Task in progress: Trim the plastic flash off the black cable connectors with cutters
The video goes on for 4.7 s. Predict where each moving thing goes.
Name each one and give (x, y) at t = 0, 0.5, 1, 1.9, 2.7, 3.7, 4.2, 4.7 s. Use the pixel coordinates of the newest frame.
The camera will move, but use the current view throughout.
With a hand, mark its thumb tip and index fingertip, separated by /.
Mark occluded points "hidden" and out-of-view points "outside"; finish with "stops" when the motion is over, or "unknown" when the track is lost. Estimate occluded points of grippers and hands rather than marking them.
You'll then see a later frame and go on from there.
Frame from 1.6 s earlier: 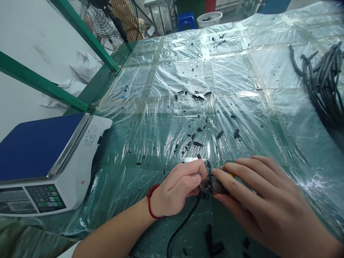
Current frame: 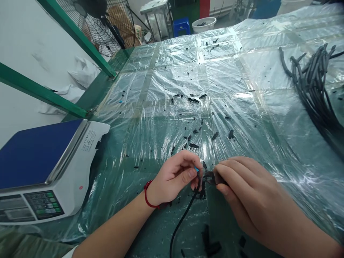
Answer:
black cable with connector: (188, 207) (191, 211) (192, 210) (193, 213) (194, 212) (193, 209) (201, 209) (199, 207)
metal cutters: (215, 178) (215, 183) (215, 183) (215, 187) (216, 189) (216, 188) (218, 181) (217, 183)
left hand: (197, 172)/(201, 170) (199, 181)/(200, 175) (199, 182)/(201, 176) (199, 186)/(199, 179) (200, 188)/(200, 182) (199, 186)/(201, 178) (194, 184)/(208, 185) (196, 188)/(210, 185)
right hand: (222, 183)/(215, 180) (215, 188)/(214, 174) (217, 187)/(213, 172) (218, 190)/(214, 178) (218, 190)/(214, 184) (219, 193)/(219, 188) (220, 184)/(218, 173) (222, 189)/(217, 175)

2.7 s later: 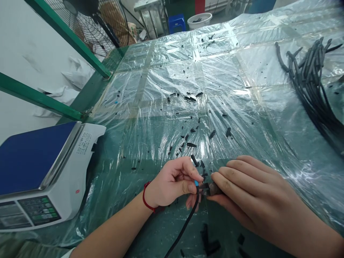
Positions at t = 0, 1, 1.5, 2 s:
black cable with connector: (191, 214) (189, 211) (197, 212) (196, 210)
metal cutters: (213, 189) (214, 188) (215, 181) (214, 183)
left hand: (197, 189)/(197, 182) (195, 188)/(198, 179) (191, 186)/(204, 186) (193, 190)/(206, 187)
right hand: (215, 191)/(212, 184) (217, 193)/(216, 188) (218, 185)/(215, 173) (219, 189)/(213, 176)

